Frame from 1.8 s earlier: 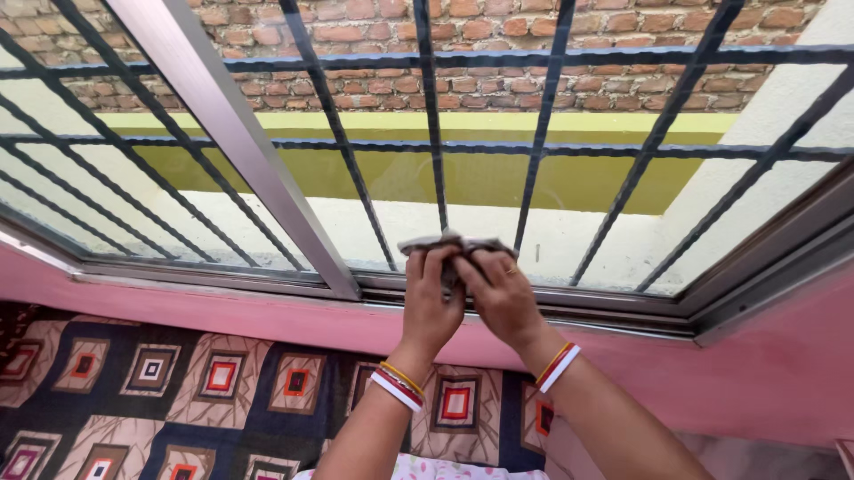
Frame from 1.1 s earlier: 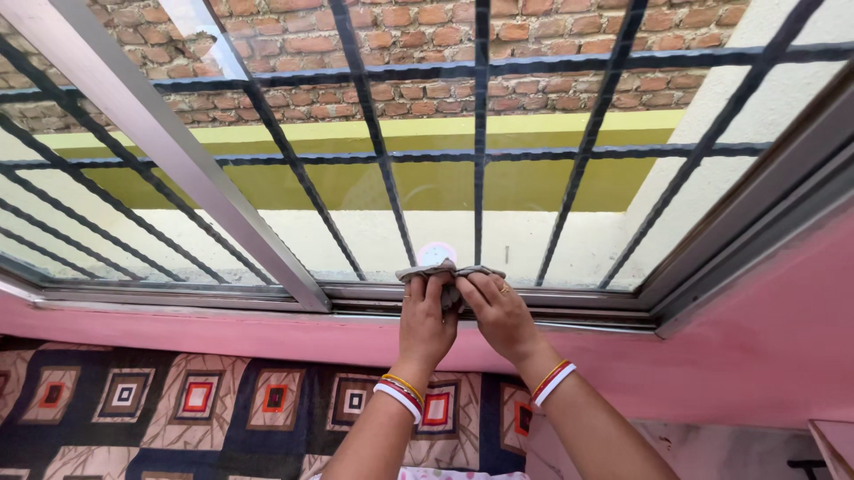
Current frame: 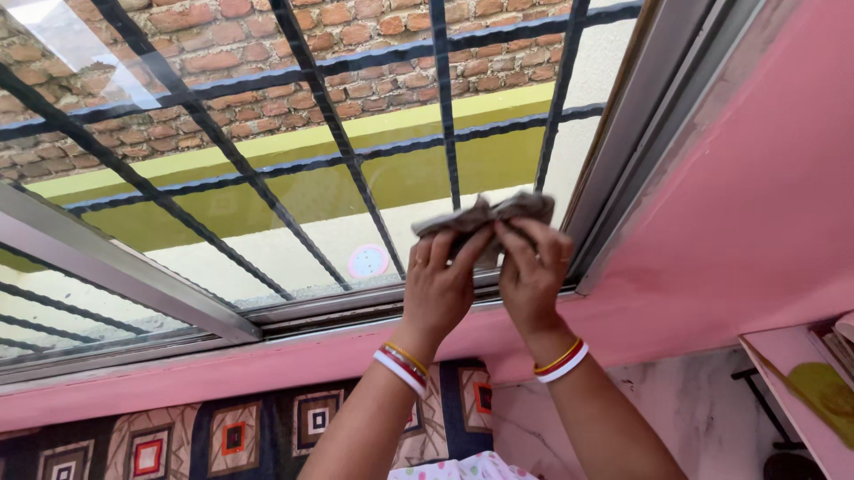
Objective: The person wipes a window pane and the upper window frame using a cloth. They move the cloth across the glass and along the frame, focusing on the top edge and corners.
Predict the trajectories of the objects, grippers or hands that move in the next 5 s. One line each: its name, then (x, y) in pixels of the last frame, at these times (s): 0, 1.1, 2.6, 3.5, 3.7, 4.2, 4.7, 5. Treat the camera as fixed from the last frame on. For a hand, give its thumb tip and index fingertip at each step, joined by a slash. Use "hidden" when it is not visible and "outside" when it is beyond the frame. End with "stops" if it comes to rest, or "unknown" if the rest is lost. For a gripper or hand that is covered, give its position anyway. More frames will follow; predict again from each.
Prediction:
grey cleaning cloth: (483, 221) (598, 159) (454, 267) (378, 287) (325, 237) (294, 300) (202, 240) (229, 290)
left hand: (463, 261)/(487, 226) (590, 212)/(622, 170) (448, 295)/(458, 258) (379, 309)/(355, 281) (332, 274)/(314, 245) (305, 316)/(281, 298) (235, 267)/(203, 228) (268, 306)/(214, 287)
right hand: (511, 239)/(498, 223) (598, 213)/(627, 177) (469, 282)/(464, 267) (395, 293)/(382, 281) (353, 261)/(334, 240) (313, 318)/(296, 306) (247, 273)/(214, 239) (248, 322)/(209, 296)

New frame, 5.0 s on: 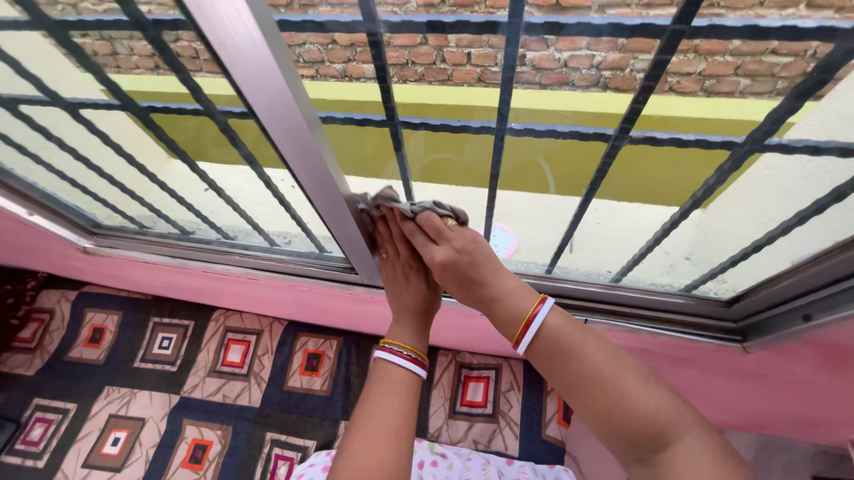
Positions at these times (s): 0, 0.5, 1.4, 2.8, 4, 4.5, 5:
grey cleaning cloth: (411, 213) (381, 94) (519, 100) (671, 186) (762, 187) outside outside
left hand: (433, 240)/(394, 207) (430, 149)/(393, 95) (529, 151)/(525, 88) (659, 231)/(700, 184) (734, 238)/(807, 187) outside outside
right hand: (425, 248)/(401, 214) (443, 158)/(423, 115) (574, 154)/(550, 108) (671, 243)/(707, 195) (713, 244)/(792, 196) outside (790, 131)/outside

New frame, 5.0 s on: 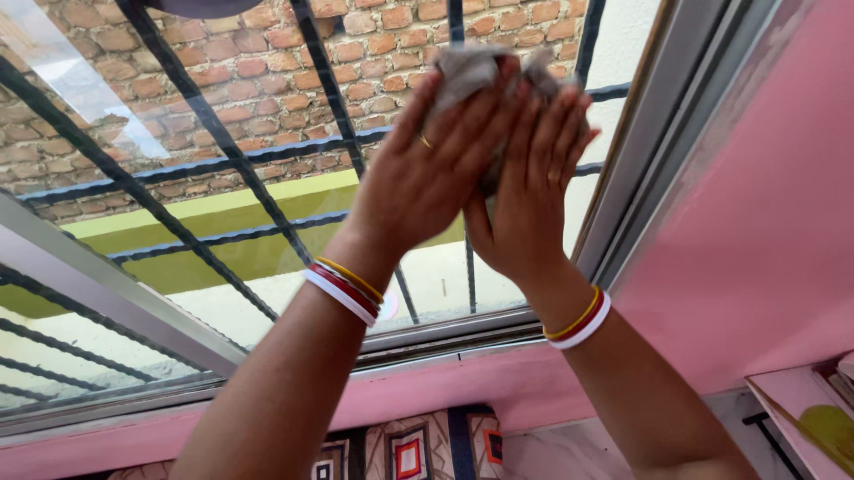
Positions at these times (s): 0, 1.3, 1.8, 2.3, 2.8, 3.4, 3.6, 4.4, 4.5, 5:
grey cleaning cloth: (494, 91) (275, 143) (311, 184) (148, 188) (152, 132) (66, 194) (82, 167) (236, 108) (185, 20) (469, 22)
left hand: (491, 152)/(521, 89) (298, 204)/(273, 144) (313, 220)/(314, 182) (188, 220)/(115, 192) (168, 166)/(143, 112) (122, 241)/(42, 195) (147, 212)/(54, 168) (277, 167)/(212, 99) (242, 89)/outside (479, 107)/(466, 6)
right hand: (463, 173)/(538, 101) (316, 209)/(298, 152) (341, 225)/(331, 178) (199, 232)/(134, 190) (227, 190)/(185, 137) (153, 238)/(74, 208) (162, 203)/(101, 177) (291, 156)/(249, 125) (262, 77)/(204, 31) (523, 101)/(497, 38)

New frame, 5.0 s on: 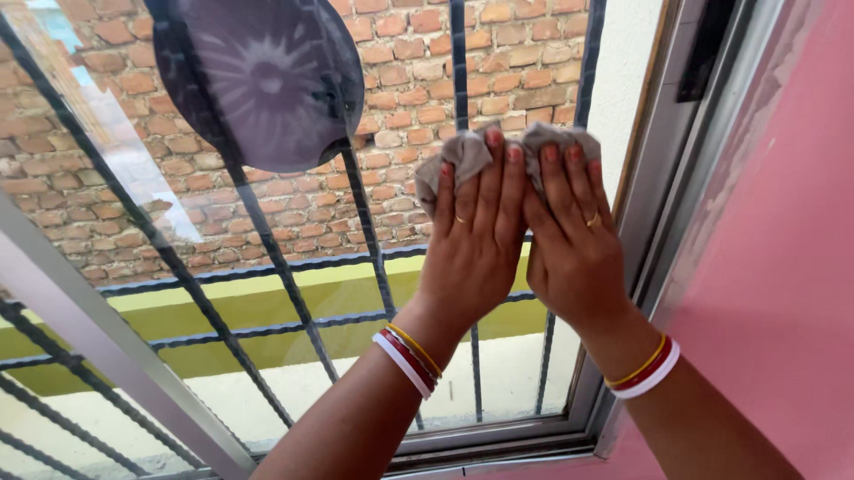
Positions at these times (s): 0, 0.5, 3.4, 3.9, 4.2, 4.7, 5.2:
grey cleaning cloth: (507, 163) (477, 34) hidden (141, 162) (244, 168) (391, 232) (518, 212)
left hand: (512, 215)/(506, 154) (474, 95)/(475, 9) unknown
right hand: (544, 213)/(526, 173) (503, 96)/(497, 23) unknown

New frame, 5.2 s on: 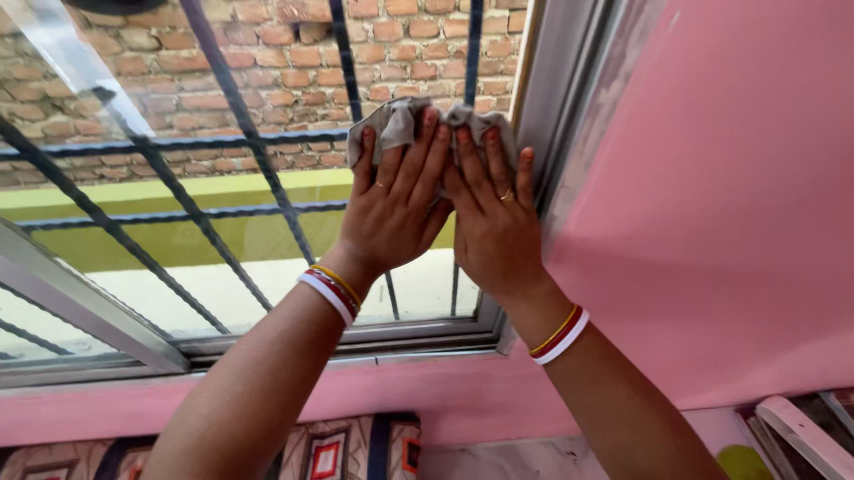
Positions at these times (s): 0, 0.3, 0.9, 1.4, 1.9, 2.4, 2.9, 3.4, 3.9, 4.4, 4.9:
grey cleaning cloth: (431, 137) (425, 188) (314, 198) (106, 165) (98, 147) (129, 160) (137, 178) (38, 24) (9, 22) (88, 126) outside
left hand: (452, 195)/(442, 133) (411, 211)/(443, 175) (323, 237)/(316, 181) (116, 202)/(106, 139) (73, 192)/(73, 160) (90, 191)/(76, 160) (110, 192)/(85, 175) (5, 48)/outside outside (61, 120)/(25, 93) (5, 66)/outside
right hand: (463, 194)/(444, 151) (459, 238)/(439, 191) (348, 245)/(323, 203) (178, 202)/(120, 155) (124, 200)/(117, 163) (146, 205)/(152, 188) (153, 219)/(160, 212) (78, 103)/(75, 62) outside (97, 210)/(103, 162) (61, 106)/(25, 5)

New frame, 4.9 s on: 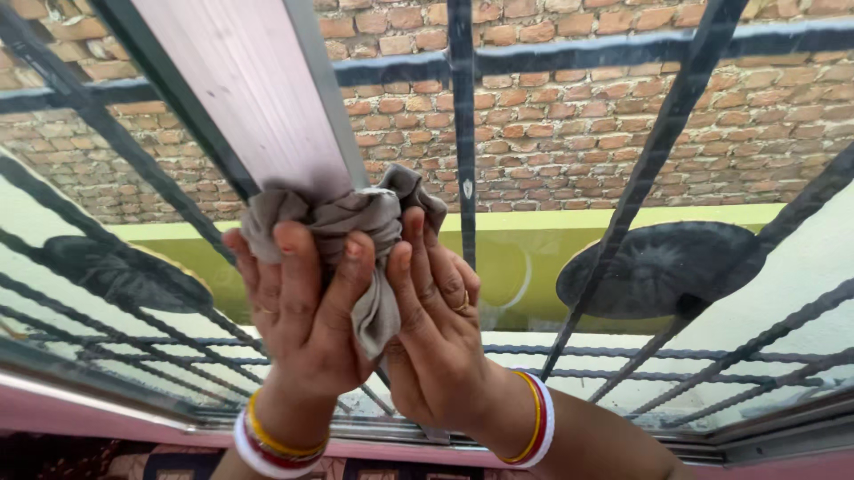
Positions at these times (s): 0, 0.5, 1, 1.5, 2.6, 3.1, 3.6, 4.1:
grey cleaning cloth: (354, 233) (331, 150) (335, 210) (284, 153) hidden hidden hidden hidden
left hand: (376, 304)/(359, 245) (343, 255)/(300, 165) (364, 305)/(295, 213) (329, 280)/(207, 147) unknown
right hand: (406, 325)/(412, 262) (361, 258)/(341, 180) (362, 302)/(329, 225) (303, 294)/(265, 179) unknown

